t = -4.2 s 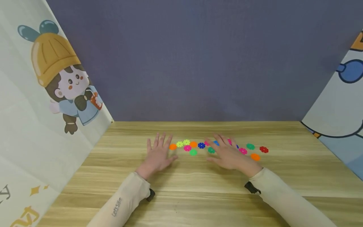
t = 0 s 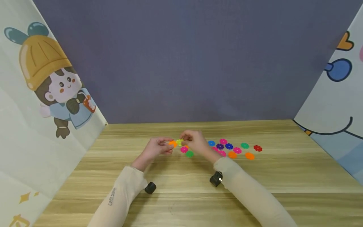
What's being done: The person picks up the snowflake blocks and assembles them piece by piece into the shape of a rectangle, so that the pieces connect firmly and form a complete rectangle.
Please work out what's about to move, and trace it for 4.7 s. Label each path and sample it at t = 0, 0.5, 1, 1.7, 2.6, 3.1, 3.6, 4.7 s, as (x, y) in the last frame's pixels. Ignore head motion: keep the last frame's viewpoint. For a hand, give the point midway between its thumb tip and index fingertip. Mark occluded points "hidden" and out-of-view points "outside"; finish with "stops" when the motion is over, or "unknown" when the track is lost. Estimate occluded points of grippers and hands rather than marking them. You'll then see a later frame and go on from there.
orange snowflake block: (173, 144) (173, 144) (172, 145) (166, 146) (165, 149) (165, 149) (166, 149) (171, 146)
yellow snowflake block: (179, 143) (179, 143) (177, 144) (172, 144) (171, 147) (171, 148) (172, 148) (177, 145)
yellow snowflake block: (181, 144) (181, 144) (181, 144) (181, 144) (183, 145) (184, 145) (185, 145) (189, 146)
left hand: (174, 145) (175, 144) (173, 145) (166, 147) (165, 150) (166, 151) (167, 150) (172, 148)
right hand: (182, 142) (182, 143) (181, 145) (182, 139) (184, 145) (184, 148) (187, 146) (189, 145)

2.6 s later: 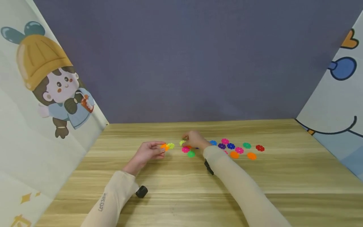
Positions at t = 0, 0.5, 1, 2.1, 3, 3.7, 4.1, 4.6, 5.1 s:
orange snowflake block: (165, 147) (165, 148) (166, 147) (171, 144) (174, 145) (175, 146) (176, 146) (175, 149) (173, 148)
yellow snowflake block: (171, 146) (171, 146) (172, 146) (177, 144) (180, 145) (181, 146) (182, 146) (180, 146) (177, 147)
left hand: (165, 148) (165, 149) (167, 148) (171, 146) (174, 147) (176, 148) (178, 148) (177, 145) (178, 145)

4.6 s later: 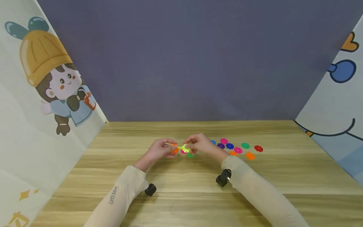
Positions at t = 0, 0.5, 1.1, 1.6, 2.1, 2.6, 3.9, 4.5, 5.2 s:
orange snowflake block: (175, 151) (172, 150) (167, 151) (166, 151) (166, 152) (168, 151) (173, 151) (173, 151) (172, 155)
yellow snowflake block: (180, 148) (177, 149) (173, 149) (171, 149) (171, 149) (173, 149) (178, 148) (178, 149) (178, 152)
yellow snowflake block: (185, 149) (183, 146) (178, 146) (176, 146) (176, 146) (179, 146) (184, 146) stops
pink snowflake block: (183, 152) (183, 152) (183, 152) (184, 151) (185, 149) (191, 145) stops
right hand: (186, 146) (184, 144) (186, 147) (185, 153) (188, 150) (193, 146) (193, 145) stops

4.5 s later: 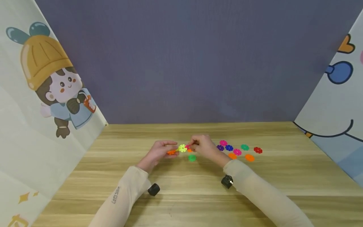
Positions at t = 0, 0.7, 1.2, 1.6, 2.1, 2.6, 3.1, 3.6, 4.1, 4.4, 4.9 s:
light green snowflake block: (192, 158) (192, 158) (192, 158) (192, 158) (191, 157) (193, 155) (196, 153) (196, 148) (194, 146) stops
right hand: (191, 148) (189, 148) (192, 146) (194, 157) (194, 159) (196, 160) (197, 152) (198, 147) (196, 145) stops

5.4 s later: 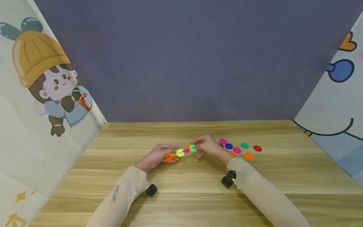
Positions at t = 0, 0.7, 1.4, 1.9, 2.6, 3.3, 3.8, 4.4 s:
orange snowflake block: (169, 157) (170, 157) (166, 159) (167, 159) (168, 161) (167, 169) (164, 167) (163, 169)
yellow snowflake block: (175, 155) (175, 155) (172, 157) (173, 157) (174, 158) (171, 163) (169, 162) (167, 163)
yellow snowflake block: (180, 153) (181, 152) (177, 155) (179, 155) (179, 155) (176, 160) (173, 158) (171, 159)
pink snowflake block: (186, 151) (187, 150) (184, 153) (184, 153) (184, 152) (180, 154) (177, 153) (176, 154)
light green snowflake block: (193, 148) (192, 148) (189, 152) (190, 151) (189, 150) (183, 149) (181, 147) (179, 149)
right hand: (194, 147) (194, 147) (191, 150) (191, 150) (191, 148) (186, 147) (188, 145) (188, 153)

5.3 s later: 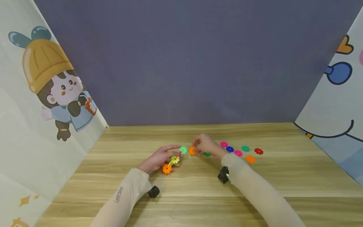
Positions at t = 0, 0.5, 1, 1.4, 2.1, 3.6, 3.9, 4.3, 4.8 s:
right hand: (195, 150) (194, 147) (193, 148) (193, 148) (194, 147) (204, 152) (204, 150) (203, 150) (200, 145)

